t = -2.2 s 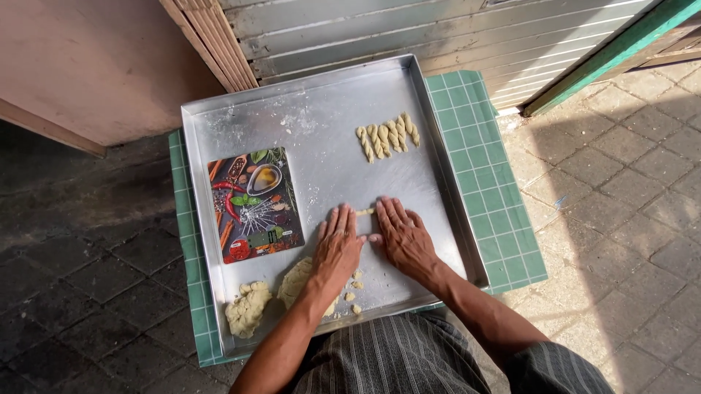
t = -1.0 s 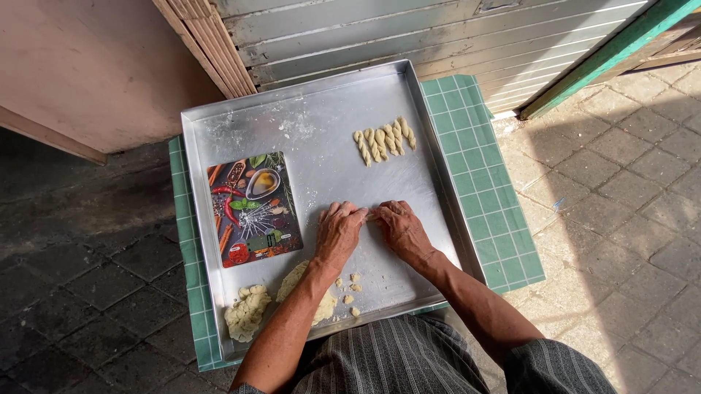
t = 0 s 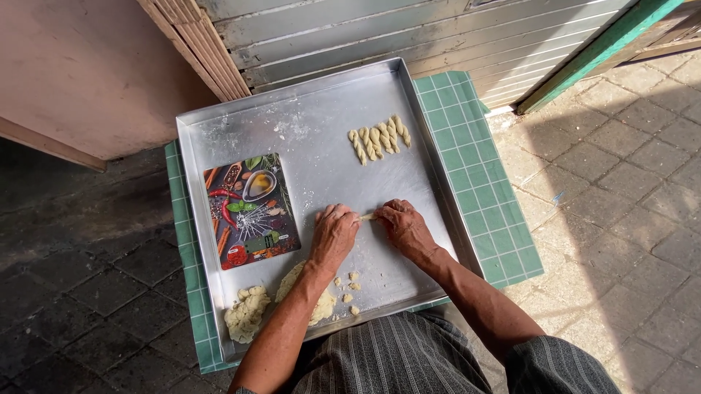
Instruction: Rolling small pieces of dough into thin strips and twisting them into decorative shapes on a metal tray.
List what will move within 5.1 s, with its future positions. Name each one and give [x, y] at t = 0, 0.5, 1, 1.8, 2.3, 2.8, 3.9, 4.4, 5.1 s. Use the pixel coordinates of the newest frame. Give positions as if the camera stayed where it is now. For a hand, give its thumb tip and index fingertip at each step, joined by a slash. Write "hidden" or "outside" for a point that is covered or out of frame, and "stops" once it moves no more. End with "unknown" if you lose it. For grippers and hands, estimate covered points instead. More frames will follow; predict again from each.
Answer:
thin strip of dough: [366, 217] hidden hidden [360, 230] [364, 221] hidden hidden hidden [366, 224]
left hand: [357, 223]/[355, 219] [362, 237]/[358, 216] [361, 260]/[361, 234] [357, 264]/[347, 234] [359, 252]/[350, 219] [350, 234]/[356, 204] [354, 234]/[359, 205] [353, 235]/[359, 203] [348, 258]/[357, 225]
right hand: [378, 218]/[374, 216] [378, 227]/[367, 210] [370, 255]/[370, 225] [370, 265]/[376, 229] [367, 248]/[375, 211] [361, 226]/[364, 199] [366, 229]/[365, 200] [363, 228]/[367, 199] [368, 247]/[372, 214]

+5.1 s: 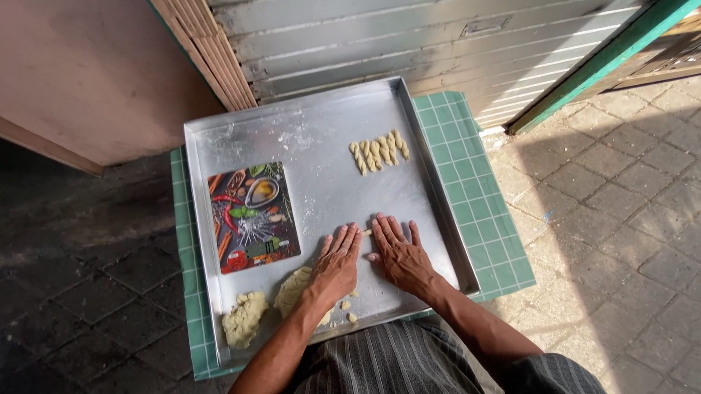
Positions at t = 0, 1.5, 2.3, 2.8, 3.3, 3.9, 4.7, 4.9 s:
left hand: [349, 265]/[359, 233] [344, 273]/[358, 239] [316, 265]/[323, 229] [338, 264]/[347, 239] [345, 239]/[348, 225] [350, 262]/[356, 229] [359, 241]/[354, 211] [348, 271]/[353, 239]
right hand: [369, 254]/[373, 223] [366, 271]/[374, 233] [340, 262]/[343, 225] [388, 246]/[383, 226] [373, 236]/[370, 218] [360, 258]/[364, 225] [357, 240]/[362, 211] [367, 269]/[369, 236]

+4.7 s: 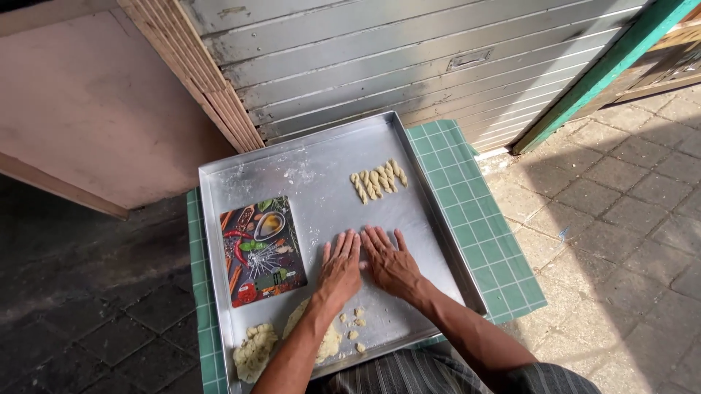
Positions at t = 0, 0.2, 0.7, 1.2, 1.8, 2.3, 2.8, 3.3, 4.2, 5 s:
thin strip of dough: [366, 256] [366, 257] [361, 251] [354, 252] [361, 265] [367, 275] [363, 267] [359, 258] [358, 245] [358, 249]
left hand: [362, 266]/[356, 237] [353, 296]/[356, 264] [351, 282]/[354, 249] [352, 270]/[348, 244] [355, 290]/[352, 258] [349, 283]/[344, 280] [352, 270]/[352, 243] [336, 292]/[345, 262] [320, 286]/[322, 253] [350, 290]/[350, 258]
right hand: [360, 265]/[364, 236] [370, 294]/[371, 260] [361, 274]/[365, 241] [352, 269]/[356, 237] [357, 292]/[361, 259] [387, 273]/[388, 271] [362, 267]/[360, 244] [362, 293]/[367, 262] [353, 257]/[360, 222] [360, 287]/[365, 254]

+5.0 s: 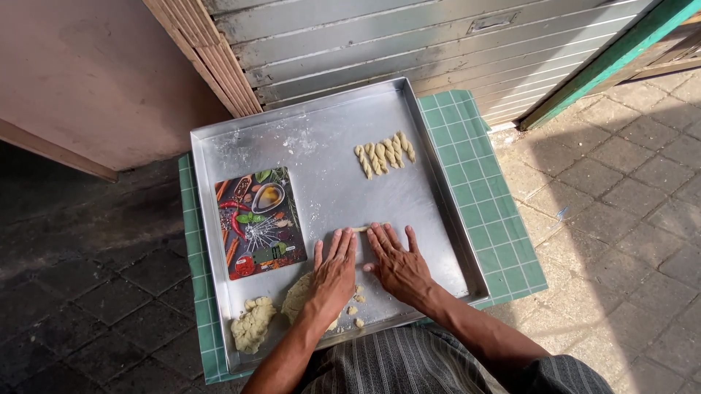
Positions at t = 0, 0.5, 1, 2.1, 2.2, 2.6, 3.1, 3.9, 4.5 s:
left hand: [351, 271]/[353, 238] [354, 265]/[353, 233] [358, 245]/[353, 219] [338, 250]/[347, 237] [340, 240]/[342, 239] [355, 254]/[355, 229] [354, 267]/[356, 235] [357, 251]/[353, 222] [337, 271]/[347, 238]
right hand: [363, 268]/[368, 234] [359, 265]/[362, 232] [359, 244]/[365, 212] [376, 238]/[372, 226] [379, 228]/[378, 230] [363, 252]/[365, 224] [360, 267]/[367, 233] [355, 251]/[361, 218] [372, 265]/[381, 232]

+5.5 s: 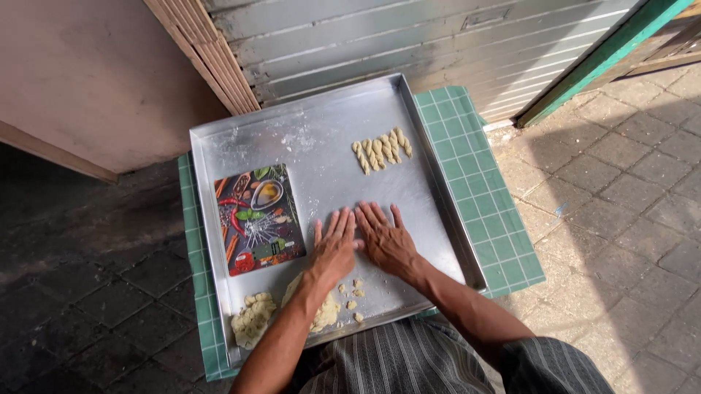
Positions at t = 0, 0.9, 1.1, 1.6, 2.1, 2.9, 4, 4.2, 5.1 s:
thin strip of dough: hidden [365, 238] [358, 225] [357, 235] [355, 245] [358, 220] [358, 224] [360, 228] hidden
left hand: [358, 240]/[350, 213] [346, 275]/[354, 242] [339, 249]/[346, 216] [351, 274]/[352, 240] [343, 261]/[347, 239] [337, 233]/[337, 232] [349, 251]/[348, 222] [346, 264]/[350, 231] [352, 236]/[345, 212]
right hand: [354, 242]/[357, 211] [367, 272]/[375, 235] [361, 246]/[368, 211] [358, 272]/[362, 235] [366, 265]/[367, 238] [370, 229]/[371, 214] [359, 252]/[367, 216] [360, 265]/[369, 227] [353, 236]/[355, 206]

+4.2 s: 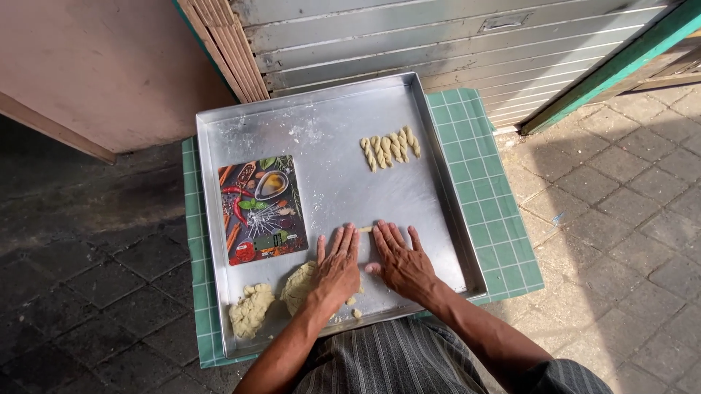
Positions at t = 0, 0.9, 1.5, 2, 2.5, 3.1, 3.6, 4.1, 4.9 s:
left hand: [349, 264]/[355, 231] [356, 236]/[350, 211] [354, 232]/[351, 206] [353, 248]/[355, 218] [350, 272]/[358, 237] [343, 266]/[352, 234] [336, 247]/[348, 216] [347, 246]/[344, 242] [359, 232]/[352, 206]
right hand: [363, 266]/[374, 228] [357, 236]/[361, 206] [354, 232]/[358, 204] [361, 246]/[367, 214] [364, 266]/[369, 233] [365, 273]/[371, 239] [363, 248]/[371, 214] [388, 243]/[388, 232] [358, 231]/[359, 203]

